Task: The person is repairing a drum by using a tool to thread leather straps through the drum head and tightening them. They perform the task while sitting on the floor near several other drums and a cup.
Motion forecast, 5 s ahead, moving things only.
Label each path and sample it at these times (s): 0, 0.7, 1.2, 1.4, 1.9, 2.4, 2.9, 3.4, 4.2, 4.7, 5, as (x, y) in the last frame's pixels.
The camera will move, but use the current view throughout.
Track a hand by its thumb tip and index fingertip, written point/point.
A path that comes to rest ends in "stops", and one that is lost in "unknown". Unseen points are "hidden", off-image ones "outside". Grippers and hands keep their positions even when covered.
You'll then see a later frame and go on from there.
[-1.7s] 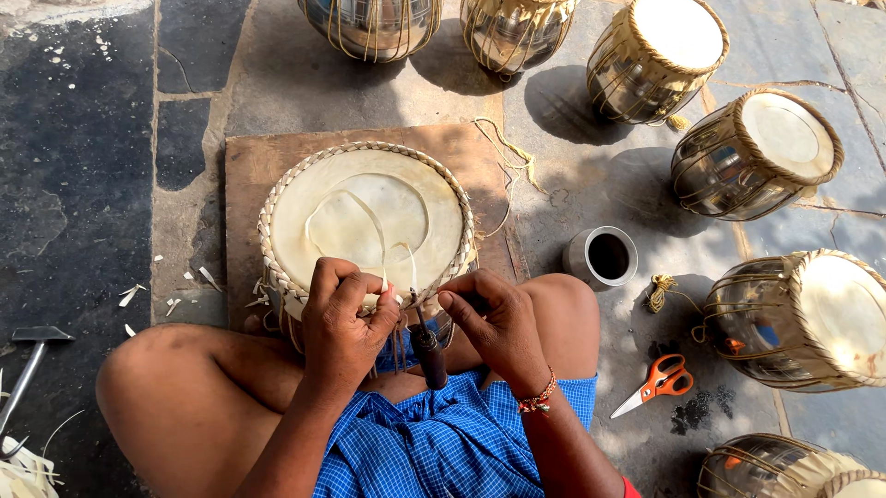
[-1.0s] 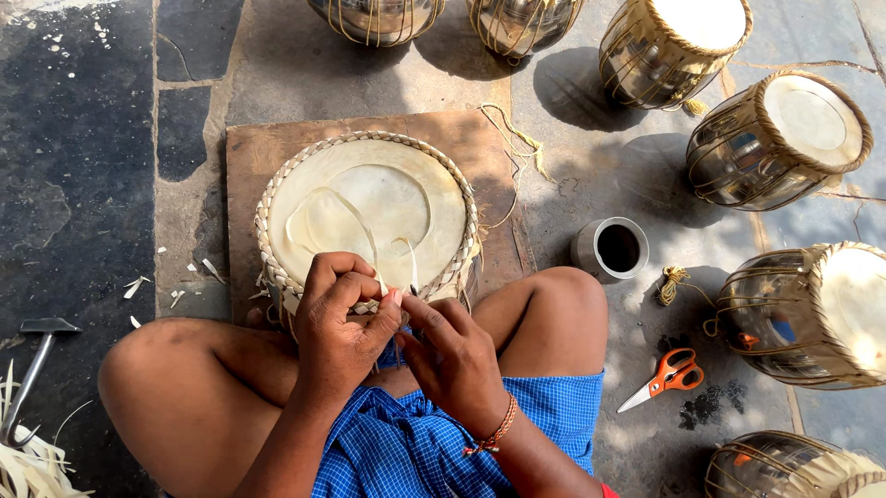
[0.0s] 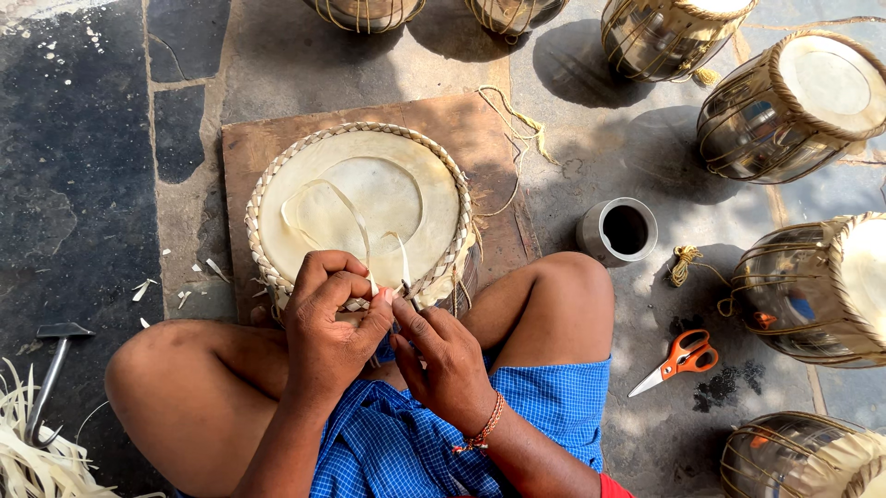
large metal drum with braided rim: (360, 224) (360, 227) (358, 222) (363, 224) (355, 216) (353, 218) (348, 216) (353, 223) (350, 208) (356, 212) (364, 204)
awl with dark handle: (411, 307) (429, 339) (429, 339) (429, 336) (404, 265) (438, 309) (467, 348) hidden hidden (443, 370) (454, 365)
cream leather strap: (332, 187) (332, 182) (270, 281) (275, 309) (243, 151) (329, 92) (407, 307) (418, 333) (444, 351) (450, 316) (444, 297)
left hand: (386, 293)/(373, 296) (402, 284)/(390, 282) (406, 286)/(393, 281) (422, 296)/(401, 285) (379, 191)/(357, 171) (366, 220)/(360, 199) (362, 222)/(364, 212) (373, 231)/(360, 215) (376, 226)/(373, 222) (381, 186)/(373, 188) (376, 154)/(368, 151)
right hand: (396, 342)/(394, 292) (418, 289)/(419, 273) (438, 291)/(448, 283) (419, 351)/(440, 317) (394, 305)/(389, 266) (448, 384)/(431, 367) (439, 406)/(445, 398) (395, 258)/(412, 256) (397, 269)/(406, 268) (472, 371)/(456, 357) (470, 381)/(454, 349)

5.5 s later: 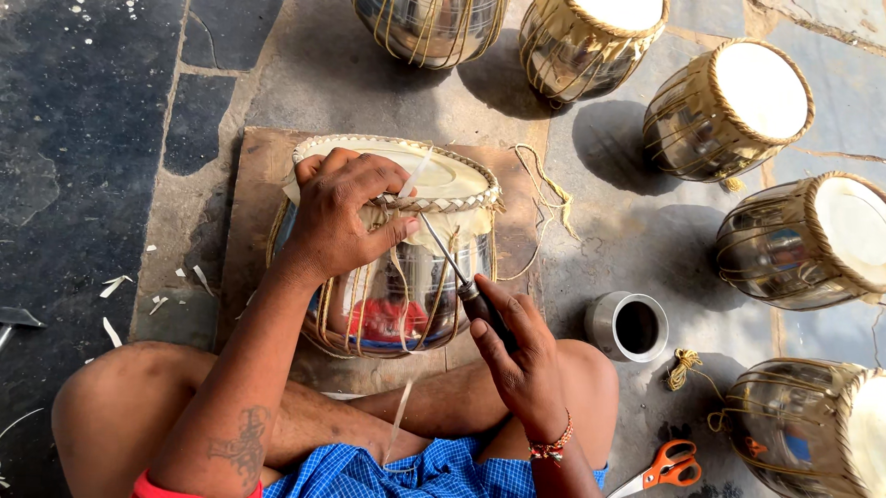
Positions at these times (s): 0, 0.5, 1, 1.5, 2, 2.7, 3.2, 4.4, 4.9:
large metal drum with braided rim: (388, 245) (384, 239) (381, 240) (374, 238) (384, 237) (386, 228) (400, 246) (395, 265) (386, 271)
awl with dark handle: (475, 297) (442, 268) (430, 252) (398, 223) (378, 210) (367, 221) (371, 242) (415, 357) (413, 475)
cream leather strap: (406, 325) (410, 319) (422, 318) (409, 317) (431, 287) (411, 369) (429, 247) (398, 414) (398, 414)
left hand: (420, 227)/(402, 193) (423, 229)/(396, 198) (426, 233)/(387, 197) (416, 232)/(376, 202) (424, 213)/(384, 191) (433, 205)/(397, 179) (428, 197)/(393, 180) (423, 224)/(414, 224) (437, 317)/(448, 297)
right hand: (475, 325)/(483, 279) (482, 315)/(478, 282) (476, 305)/(475, 271) (475, 291)/(475, 267) (445, 294)/(462, 247) (430, 295)/(455, 257) (434, 282)/(448, 256) (436, 352)/(467, 294) (476, 374)/(476, 344)

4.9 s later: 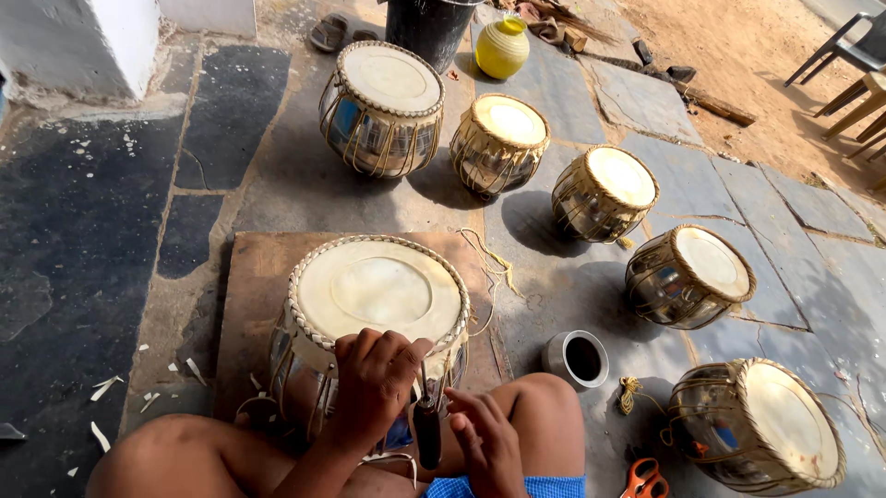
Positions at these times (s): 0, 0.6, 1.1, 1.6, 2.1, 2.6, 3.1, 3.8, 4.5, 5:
large metal drum with braided rim: (374, 332) (375, 338) (379, 334) (380, 332) (378, 330) (379, 330) (379, 332) (378, 328) (387, 326) (394, 325)
awl with dark handle: (426, 419) (426, 419) (426, 419) (426, 419) (426, 419) (426, 419) (426, 419) (429, 423) (446, 363) (454, 373)
cream leather strap: (399, 458) (416, 390) (400, 368) (421, 386) (411, 395) (413, 387) (415, 382) (405, 381) (402, 329) (418, 366)
left hand: (419, 363)/(426, 344) (410, 386)/(404, 379) (418, 381)/(410, 375) (412, 380)/(413, 374) (408, 393)/(414, 381) (409, 397)/(401, 391) (415, 392)/(406, 387) (411, 372)/(407, 346) (401, 287)/(401, 272) (417, 299)/(424, 272)
right hand: (456, 417)/(451, 394) (436, 400)/(424, 395) (416, 397)/(408, 363) (435, 372)/(432, 353) (425, 399)/(434, 370) (437, 380)/(445, 351) (426, 386)/(431, 358) (403, 450)/(426, 398) (419, 380)/(435, 317) (428, 396)/(436, 343)

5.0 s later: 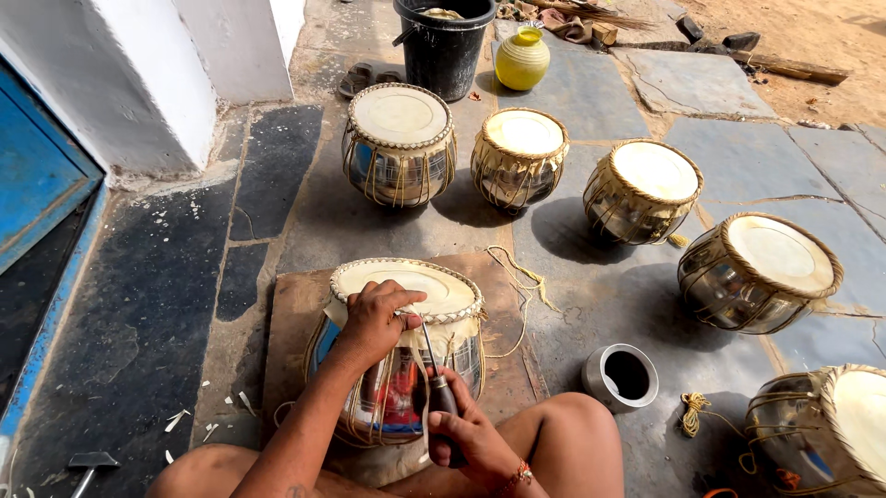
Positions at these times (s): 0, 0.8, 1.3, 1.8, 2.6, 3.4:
large metal drum with braided rim: (397, 349) (380, 346) (379, 324) (381, 333) (377, 339) (378, 329)
awl with dark handle: (440, 391) outside (442, 459) (442, 459) (442, 459) hidden
cream leather strap: (422, 387) (433, 377) (413, 368) (414, 371) (417, 351) (444, 385)
left hand: (418, 322)/(423, 295) (382, 339)/(377, 319) (395, 361)/(404, 351) (393, 347)/(391, 343) (402, 353)/(414, 329) (405, 367)/(409, 355)
right hand: (431, 416)/(438, 363) outside (417, 374)/(430, 370) (418, 395)/(433, 395) (423, 358)/(436, 355) (423, 425)/(421, 425)

